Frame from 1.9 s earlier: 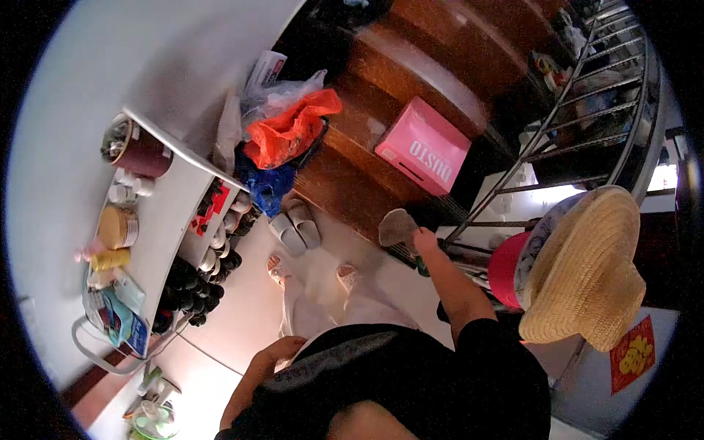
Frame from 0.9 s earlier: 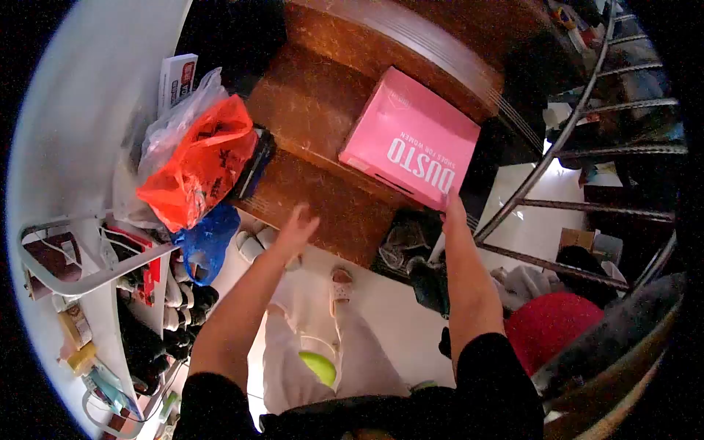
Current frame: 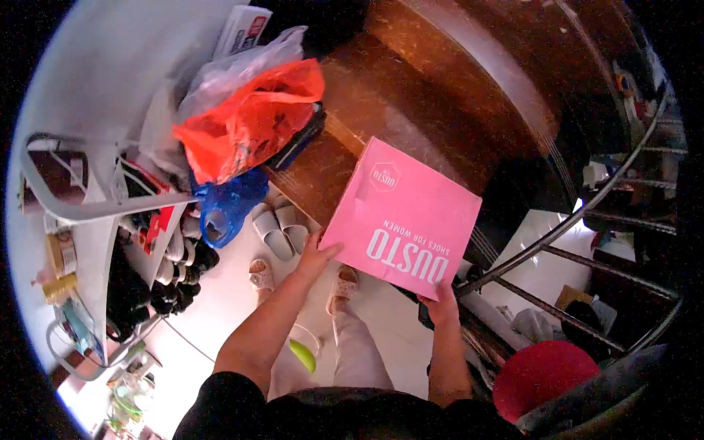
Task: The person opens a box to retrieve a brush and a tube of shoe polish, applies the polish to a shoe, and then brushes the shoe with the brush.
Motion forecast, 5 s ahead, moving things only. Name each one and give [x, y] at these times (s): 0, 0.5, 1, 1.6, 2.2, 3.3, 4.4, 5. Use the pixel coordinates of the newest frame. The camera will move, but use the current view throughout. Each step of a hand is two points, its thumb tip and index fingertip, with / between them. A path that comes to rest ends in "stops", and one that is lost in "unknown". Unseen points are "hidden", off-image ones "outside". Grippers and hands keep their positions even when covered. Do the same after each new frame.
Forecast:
pink shoe box: [403, 217] [345, 234] [350, 211] [350, 211] [350, 211] [346, 210] [355, 204] [355, 207]
left hand: [340, 246]/[327, 229] [294, 257]/[287, 247] [287, 297]/[279, 279] [248, 407]/[246, 405] [245, 382]/[244, 379] [235, 327]/[235, 326] [306, 340]/[304, 330] [295, 331]/[295, 330]
right hand: [443, 282]/[434, 276] [386, 286]/[383, 283] [363, 298]/[365, 295] [336, 406]/[342, 404] [308, 364]/[315, 364] [305, 262]/[296, 246] [416, 202]/[441, 186] [423, 200]/[407, 180]

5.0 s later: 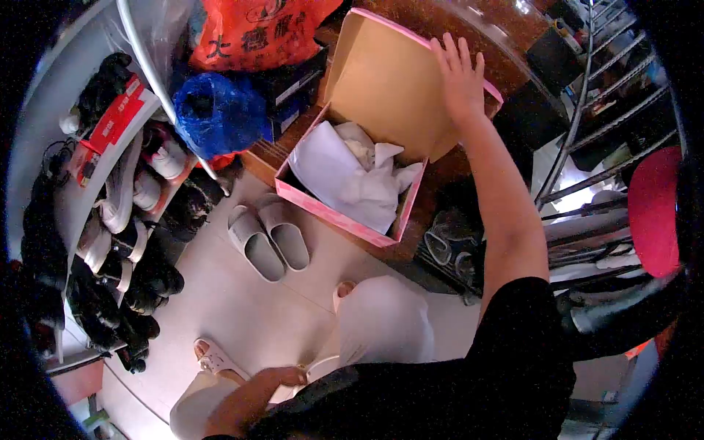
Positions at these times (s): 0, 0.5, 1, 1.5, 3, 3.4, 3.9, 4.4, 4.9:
folded white paper: [339, 173] [339, 173] [334, 182] [403, 106] [438, 124] [427, 132] [411, 131] [359, 145] [363, 141]
green-handled brush: hidden hidden hidden hidden hidden hidden [269, 161] [253, 249] [259, 259]
left hand: [303, 380]/[302, 380] [324, 230]/[332, 210] [323, 241]/[330, 226] [321, 246]/[330, 223] [328, 183]/[328, 168] [345, 173]/[331, 158] [241, 152]/[242, 138] [216, 228]/[240, 214] [268, 246]/[246, 229]
right hand: [451, 77]/[434, 44] [425, 122]/[422, 92] [349, 192]/[356, 172] [418, 120]/[419, 111] [441, 138]/[434, 132] [428, 145]/[423, 138] [421, 141]/[416, 139] [378, 148]/[374, 142] [378, 142]/[386, 129]

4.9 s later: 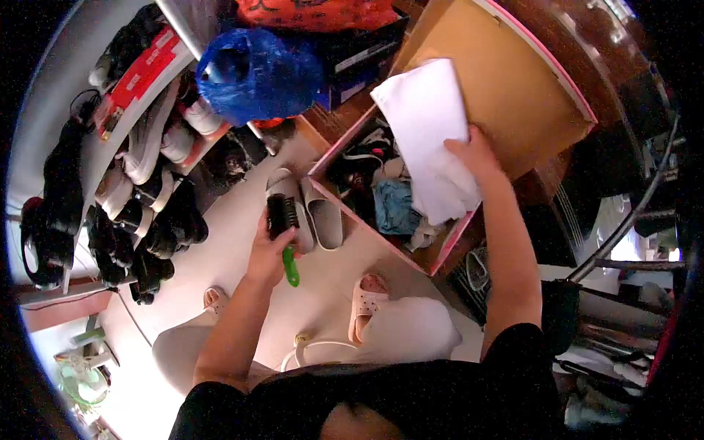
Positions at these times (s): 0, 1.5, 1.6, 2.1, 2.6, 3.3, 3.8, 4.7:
folded white paper: [431, 135] [412, 147] [413, 151] [387, 191] stops
green-handled brush: [285, 238] [385, 172] [385, 172] hidden hidden hidden hidden hidden
red-handled shoe brush: hidden [293, 193] [292, 198] [305, 208] [309, 211] [295, 168] [289, 138] [281, 182]
yellow and black polish carton: [409, 133] [409, 133] [409, 133] [409, 133] [402, 133] [400, 159] [372, 187] [376, 199]
left hand: [295, 232]/[277, 205] [322, 208]/[322, 200] [315, 208]/[314, 195] [324, 204]/[328, 190] [331, 212]/[334, 194] [344, 191]/[334, 165] [335, 168]/[317, 147] [330, 202]/[312, 188]
right hand: [449, 142]/[460, 129] [429, 145]/[440, 129] [429, 150]/[436, 132] [410, 181]/[404, 169] [414, 152]/[426, 137] [427, 181]/[407, 170] [407, 204]/[392, 185] [443, 202]/[436, 197]

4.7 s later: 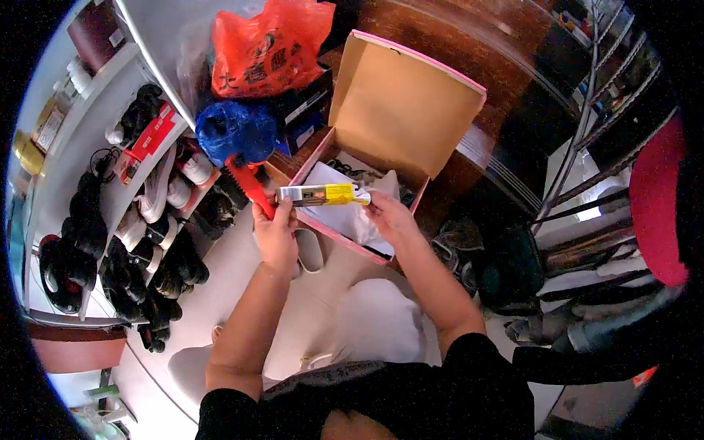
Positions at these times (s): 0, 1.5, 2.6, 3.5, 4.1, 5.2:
folded white paper: [343, 213] [356, 203] [345, 215] stops
red-handled shoe brush: [254, 190] [251, 219] [197, 298] [196, 316] [186, 326] [189, 317]
yellow and black polish carton: [319, 196] hidden [356, 173] stops
white and yellow polish tube: [361, 196] [269, 213] [222, 300] [218, 320] [209, 325] [209, 310]
left hand: [285, 197]/[274, 192] [267, 219]/[271, 215] [221, 312]/[219, 306] [208, 323]/[215, 320] [201, 332]/[206, 328] [200, 326]/[207, 322]
right hand: [375, 192]/[370, 191] [302, 230]/[293, 204] [244, 248]/[258, 252] [217, 291]/[220, 288] [207, 293]/[197, 278] [199, 295]/[202, 299]

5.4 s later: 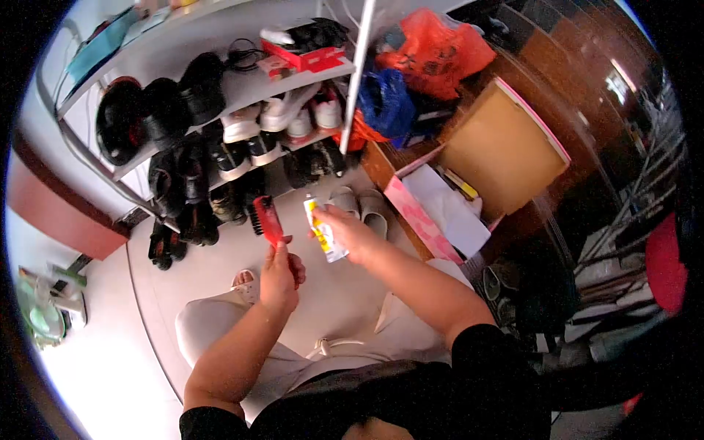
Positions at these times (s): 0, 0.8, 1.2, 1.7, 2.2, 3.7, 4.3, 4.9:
red-handled shoe brush: [273, 231] [270, 241] [264, 237] [300, 239] [306, 268] hidden [305, 272] [305, 272]
white and yellow polish tube: [324, 229] [315, 257] [325, 251] [347, 233] [376, 215] [322, 212] [259, 262] [252, 239]
black leather loafer: [204, 88] [204, 88] [204, 88] [204, 88] [204, 88] [283, 266] [239, 275] [174, 261]
left hand: [285, 242]/[296, 241] [281, 236]/[292, 231] [282, 237]/[288, 232] [311, 252]/[317, 252] [309, 279]/[304, 278] [293, 350]/[296, 338] [247, 336]/[244, 315] [168, 285]/[166, 258]
right hand: [315, 209]/[310, 217] [304, 243]/[295, 246] [314, 236]/[304, 236] [337, 216]/[326, 219] [374, 193]/[359, 198] [312, 192]/[303, 199] [233, 258]/[242, 249] [227, 223]/[229, 211]

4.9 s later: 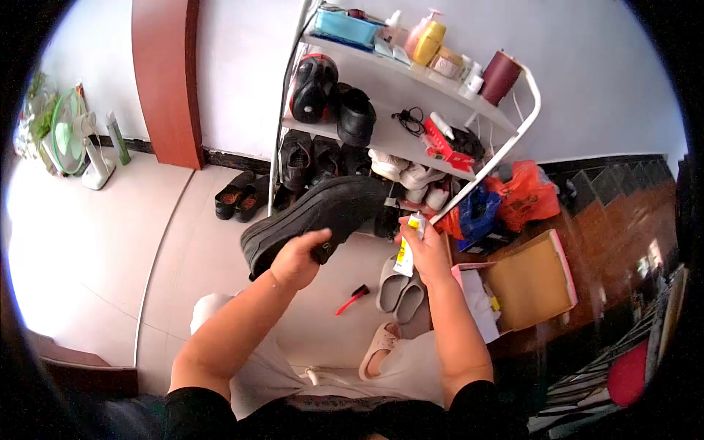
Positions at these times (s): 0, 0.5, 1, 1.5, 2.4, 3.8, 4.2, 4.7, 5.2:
red-handled shoe brush: [352, 300] [352, 300] [352, 300] [352, 300] [352, 300] [352, 300] [352, 300] [358, 287] [390, 198]
white and yellow polish tube: [409, 243] [382, 212] [370, 211] [366, 214] [363, 220] [361, 269] [315, 302] stops
black leather loafer: [313, 220] [307, 229] [313, 229] [312, 227] [310, 229] [289, 219] [307, 222] stops
left hand: [325, 232]/[330, 214] [327, 230]/[322, 227] [331, 231]/[327, 230] [327, 228]/[324, 227] [330, 231]/[324, 228] [292, 231]/[290, 212] [303, 214]/[304, 217] [307, 216]/[313, 219] [316, 229]/[314, 215]
right hand: [404, 224]/[400, 218] [373, 223]/[375, 223] [364, 226]/[371, 223] [359, 227]/[368, 226] [356, 231]/[363, 232] [353, 263]/[355, 269] [317, 299]/[325, 303] [350, 294]/[355, 296] [389, 224]/[393, 201]

